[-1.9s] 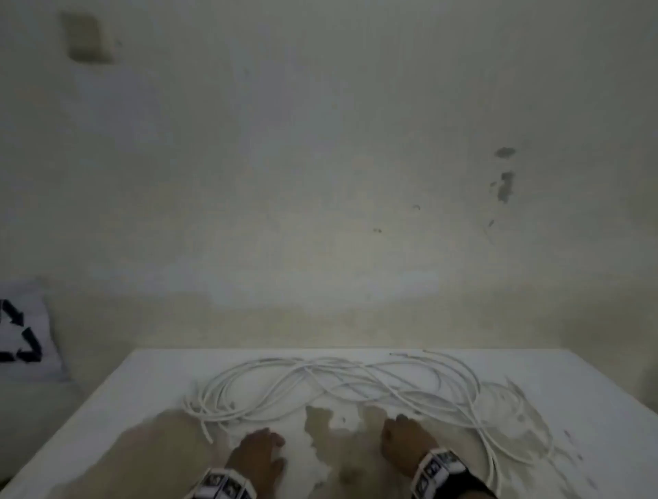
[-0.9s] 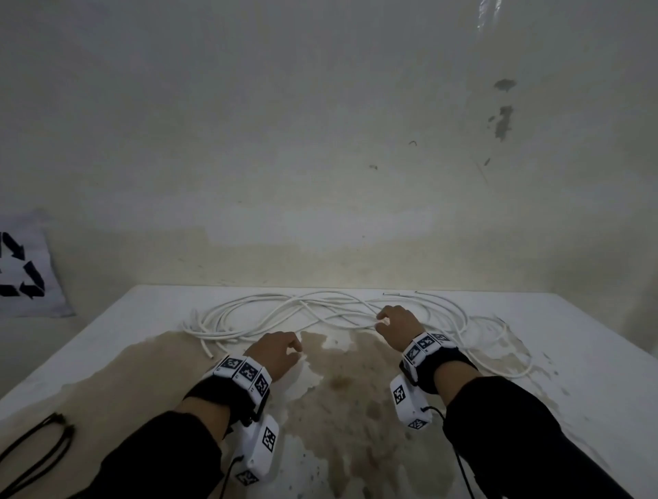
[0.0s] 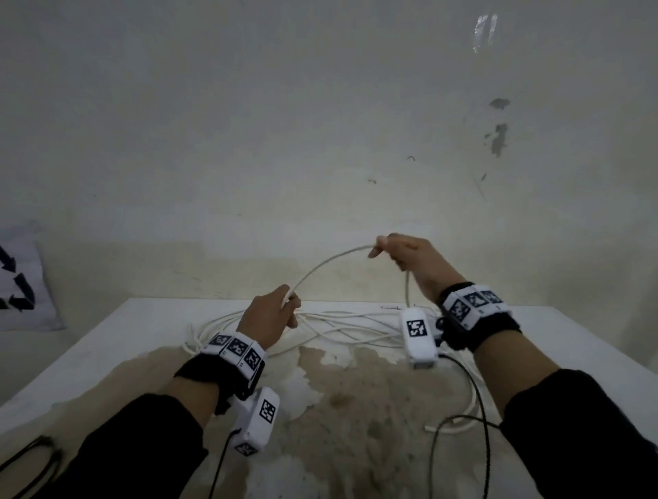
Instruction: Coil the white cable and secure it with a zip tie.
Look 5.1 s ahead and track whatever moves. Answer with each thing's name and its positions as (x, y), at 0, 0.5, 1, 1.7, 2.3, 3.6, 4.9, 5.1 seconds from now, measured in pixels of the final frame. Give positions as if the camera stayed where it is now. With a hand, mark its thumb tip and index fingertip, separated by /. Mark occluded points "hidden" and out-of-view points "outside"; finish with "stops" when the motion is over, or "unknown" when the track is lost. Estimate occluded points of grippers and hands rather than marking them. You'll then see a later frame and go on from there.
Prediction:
white cable: (355, 250) (438, 257) (381, 260) (295, 352) (311, 311) (261, 301) (271, 367) (275, 389)
left hand: (298, 298)/(295, 308) (326, 262)/(320, 289) (291, 285)/(290, 311) (281, 299)/(283, 317) (296, 283)/(292, 310) (281, 277)/(287, 296) (280, 309)/(280, 356) (301, 328)/(299, 387)
right hand: (382, 238)/(376, 256) (365, 253)/(353, 243) (374, 245)/(367, 264) (289, 361)/(286, 364) (332, 289)/(326, 308) (293, 367)/(292, 369) (285, 378)/(288, 374) (289, 354)/(298, 355)

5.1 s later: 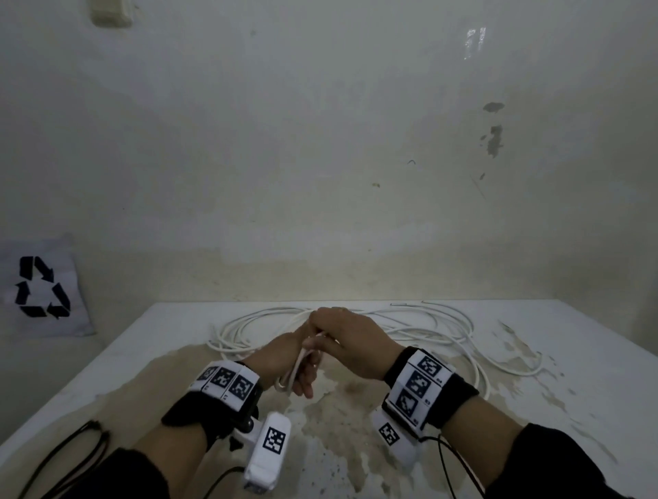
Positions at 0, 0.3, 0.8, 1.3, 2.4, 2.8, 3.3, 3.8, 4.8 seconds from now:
white cable: (295, 370) (309, 359) (309, 345) (301, 344) (157, 371) outside outside (30, 411) (230, 362)
black zip tie: hidden hidden hidden hidden hidden hidden (36, 487) (142, 338) (248, 354)
left hand: (316, 317)/(316, 369) (304, 283)/(315, 350) (300, 297)/(300, 314) (288, 313)/(287, 322) (153, 319)/(136, 339) outside outside (21, 366)/(6, 384) (222, 325)/(224, 341)
right hand: (306, 338)/(314, 340) (311, 317)/(318, 323) (315, 294)/(314, 323) (300, 303)/(295, 332) (173, 320)/(180, 334) outside/(80, 488) (69, 475)/(73, 463) (141, 335)/(141, 329) (237, 348)/(238, 353)

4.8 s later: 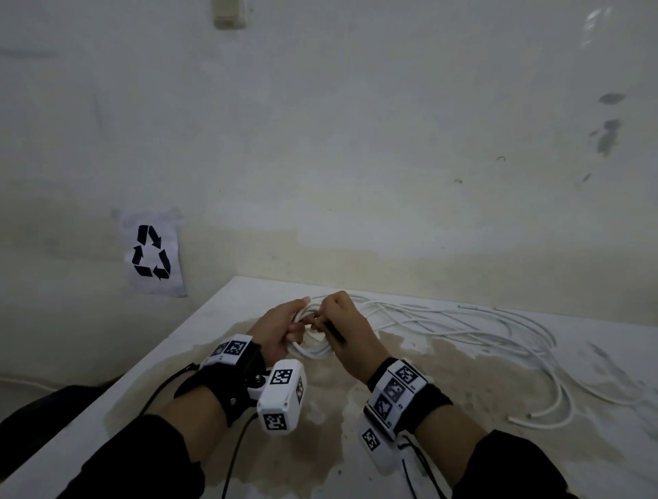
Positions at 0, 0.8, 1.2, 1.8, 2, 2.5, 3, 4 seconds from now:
white cable: (311, 333) (349, 340) (359, 345) (358, 336) (357, 333) (351, 350) (352, 346) (359, 350)
black zip tie: (331, 328) (359, 312) (370, 314) (373, 318) (375, 311) (355, 344) (357, 335) (367, 323)
left hand: (306, 300)/(309, 314) (349, 295)/(352, 304) (360, 299)/(361, 304) (350, 296)/(352, 306) (346, 298)/(352, 312) (346, 317)/(350, 331) (346, 311)/(352, 334) (355, 310)/(362, 302)
right hand: (321, 321)/(323, 326) (364, 297)/(365, 318) (373, 306)/(376, 322) (389, 294)/(392, 303) (389, 299)/(398, 303) (363, 326)/(373, 334) (363, 341)/(372, 345) (372, 316)/(372, 320)

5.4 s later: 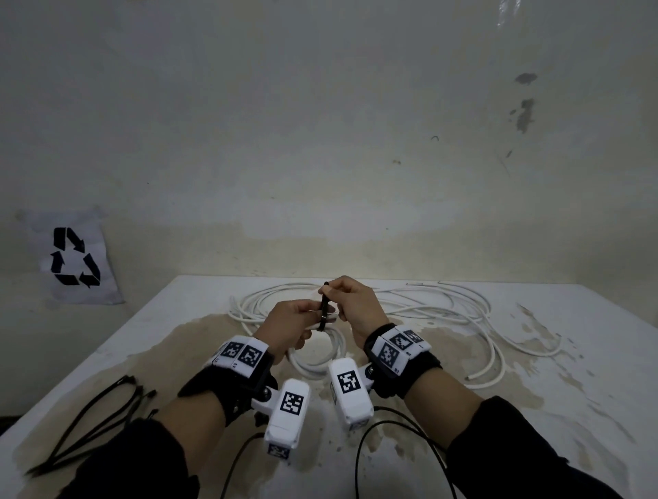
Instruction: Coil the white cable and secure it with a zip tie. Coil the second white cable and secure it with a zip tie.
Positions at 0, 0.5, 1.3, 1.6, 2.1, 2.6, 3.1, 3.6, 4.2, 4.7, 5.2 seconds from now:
white cable: (315, 352) (318, 344) (309, 350) (313, 358) (321, 332) (330, 309) (306, 297) (265, 298) (207, 297) stops
white cable: hidden hidden hidden hidden hidden hidden hidden hidden hidden (290, 295) (270, 270)
black zip tie: (324, 307) (327, 300) (327, 303) (329, 309) (322, 278) (338, 257) (292, 255) (256, 264) (204, 273) (209, 282) (210, 282)
left hand: (323, 313)/(332, 309) (317, 302)/(329, 307) (330, 301)/(332, 315) (334, 314)/(334, 331) (319, 281)/(320, 295) (318, 274)/(330, 295) (305, 284)/(305, 291) (260, 284)/(262, 295) (202, 297)/(186, 297) (202, 299)/(186, 298) (265, 260)/(263, 273)
right hand: (325, 288)/(326, 292) (328, 276)/(330, 284) (328, 285)/(333, 297) (329, 295)/(336, 307) (337, 283)/(326, 314) (352, 281)/(344, 299) (322, 292)/(313, 288) (276, 283)/(279, 291) (266, 313)/(268, 311) (258, 326)/(260, 321) (267, 260)/(268, 265)

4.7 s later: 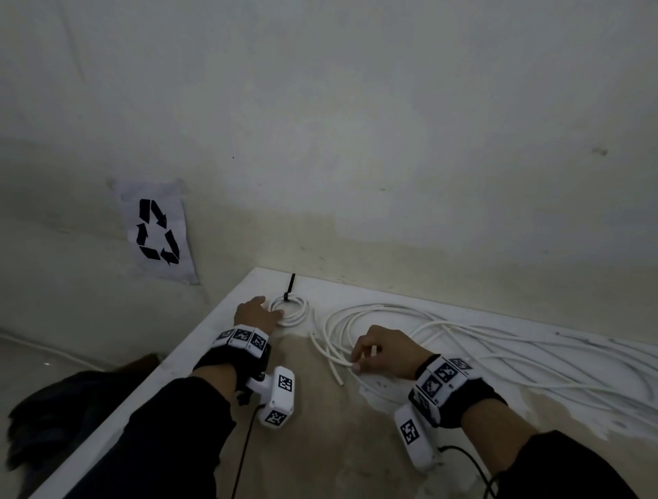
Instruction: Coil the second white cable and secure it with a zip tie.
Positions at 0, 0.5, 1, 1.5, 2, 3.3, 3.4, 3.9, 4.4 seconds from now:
white cable: (396, 334) (384, 309) (568, 351) (555, 308) (560, 403) (568, 386) (554, 356) (525, 384) (552, 438)
left hand: (281, 309)/(262, 301) (380, 295)/(371, 308) (481, 300)/(483, 338) (442, 199)/(487, 212) (530, 349)/(538, 379) (558, 321)/(580, 396) (528, 293)/(555, 350) (550, 313)/(539, 338) (539, 424)/(490, 465)
right hand: (351, 370)/(352, 362) (382, 294)/(380, 299) (500, 285)/(513, 304) (567, 344)/(557, 349) (587, 421)/(573, 404) (629, 372)/(635, 410) (591, 393)/(593, 421) (536, 444)/(535, 457) (650, 409)/outside

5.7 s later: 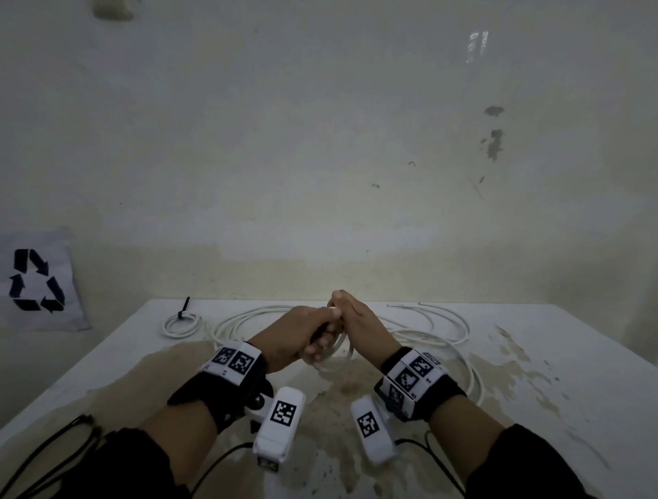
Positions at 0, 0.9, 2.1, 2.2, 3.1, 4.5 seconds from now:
white cable: (333, 348) (313, 339) outside outside (46, 404) (276, 342)
black zip tie: hidden hidden (33, 491) (33, 495) (101, 336) (275, 322)
left hand: (339, 306)/(328, 331) (303, 291)/(298, 309) outside outside (43, 356)/(19, 375) (268, 303)/(269, 322)
right hand: (334, 292)/(332, 316) (314, 283)/(317, 310) (90, 465)/(76, 472) (83, 472)/(76, 476) (97, 342)/(106, 335) (284, 329)/(294, 332)

